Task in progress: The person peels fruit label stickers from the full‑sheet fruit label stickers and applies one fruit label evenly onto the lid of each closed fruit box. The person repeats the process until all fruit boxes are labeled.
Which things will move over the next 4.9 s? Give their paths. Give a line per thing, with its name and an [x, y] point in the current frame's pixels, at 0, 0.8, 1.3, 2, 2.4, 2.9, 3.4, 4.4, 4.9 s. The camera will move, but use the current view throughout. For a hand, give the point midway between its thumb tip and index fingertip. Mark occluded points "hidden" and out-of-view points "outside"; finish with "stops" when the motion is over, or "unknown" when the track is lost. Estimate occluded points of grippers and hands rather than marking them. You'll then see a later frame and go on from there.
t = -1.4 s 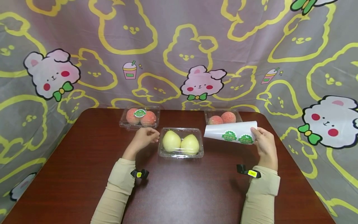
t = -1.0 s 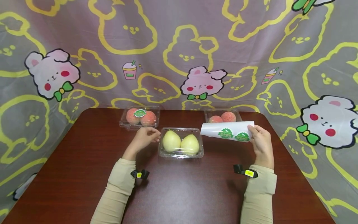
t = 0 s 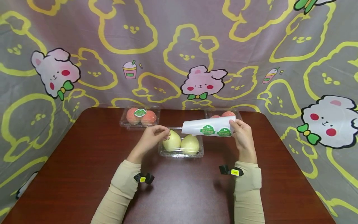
white sticker sheet: [209, 127] [199, 127] [191, 128] [184, 129] [181, 126] [178, 125] [171, 124] [167, 117] [167, 115]
green fruit label sticker: [208, 130] [198, 132] [191, 133] [185, 131] [182, 129] stops
left hand: [168, 132] [175, 133] [177, 134] [173, 131] [170, 128] stops
right hand: [229, 121] [219, 121] [211, 122] [210, 122] [208, 121] [192, 126] [188, 129] stops

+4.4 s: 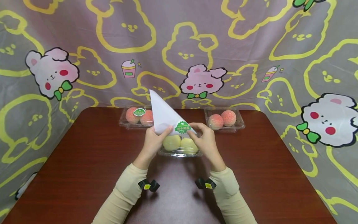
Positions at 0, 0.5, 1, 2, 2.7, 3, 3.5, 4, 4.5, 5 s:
white sticker sheet: [167, 116] [167, 114] [169, 113] [178, 111] [175, 112] [172, 112] [169, 113] stops
green fruit label sticker: [182, 127] [182, 127] [183, 128] [183, 129] [180, 129] [179, 130] [177, 131] [176, 133] [174, 134] [173, 137]
left hand: [170, 127] [171, 127] [171, 127] [172, 128] [168, 125] [167, 125] [167, 124] [165, 124] stops
right hand: [188, 128] [189, 127] [190, 128] [190, 129] [187, 131] [186, 132] [185, 133] [183, 136] [182, 138] [180, 141]

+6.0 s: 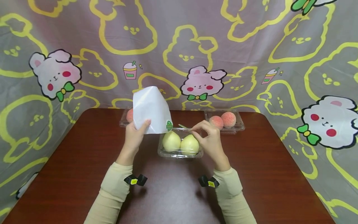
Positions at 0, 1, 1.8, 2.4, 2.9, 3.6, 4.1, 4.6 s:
white sticker sheet: [151, 111] [137, 124] [138, 146] stops
left hand: [148, 120] [134, 128] [127, 146] [121, 154] [121, 154] [117, 148] [128, 144] [142, 141]

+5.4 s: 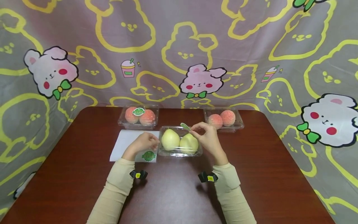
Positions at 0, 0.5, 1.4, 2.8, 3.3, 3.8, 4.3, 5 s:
green fruit label sticker: [185, 126] [182, 133] [181, 137] stops
right hand: [190, 132] [188, 136] [186, 136] [185, 134] [184, 136] stops

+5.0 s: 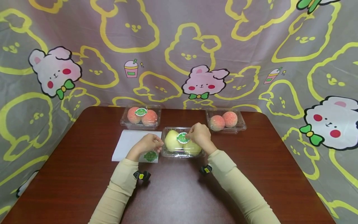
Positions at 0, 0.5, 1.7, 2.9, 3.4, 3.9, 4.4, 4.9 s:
right hand: [187, 137] [187, 138] [179, 140] [182, 145] [183, 147] [188, 144] [189, 139] [196, 135]

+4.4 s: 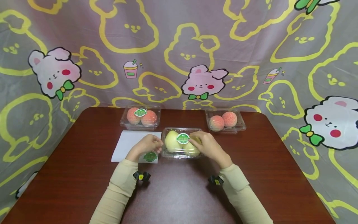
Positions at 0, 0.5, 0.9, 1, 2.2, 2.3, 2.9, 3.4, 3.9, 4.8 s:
green fruit label sticker: [183, 139] [183, 139] [183, 139] [183, 139] [183, 139] [183, 139] [184, 135] [184, 130] [184, 129] [184, 125]
clear box of yellow pears: [183, 142] [183, 142] [183, 142] [183, 142] [183, 142] [183, 142] [184, 139] [184, 134] [184, 134] [184, 130]
left hand: [162, 145] [162, 145] [161, 144] [161, 144] [161, 147] [162, 147] [162, 144] [163, 138] [165, 143] [166, 138]
right hand: [189, 139] [195, 135] [201, 135] [202, 136] [205, 151] [205, 151] [205, 146] [204, 140] [204, 145] [203, 139]

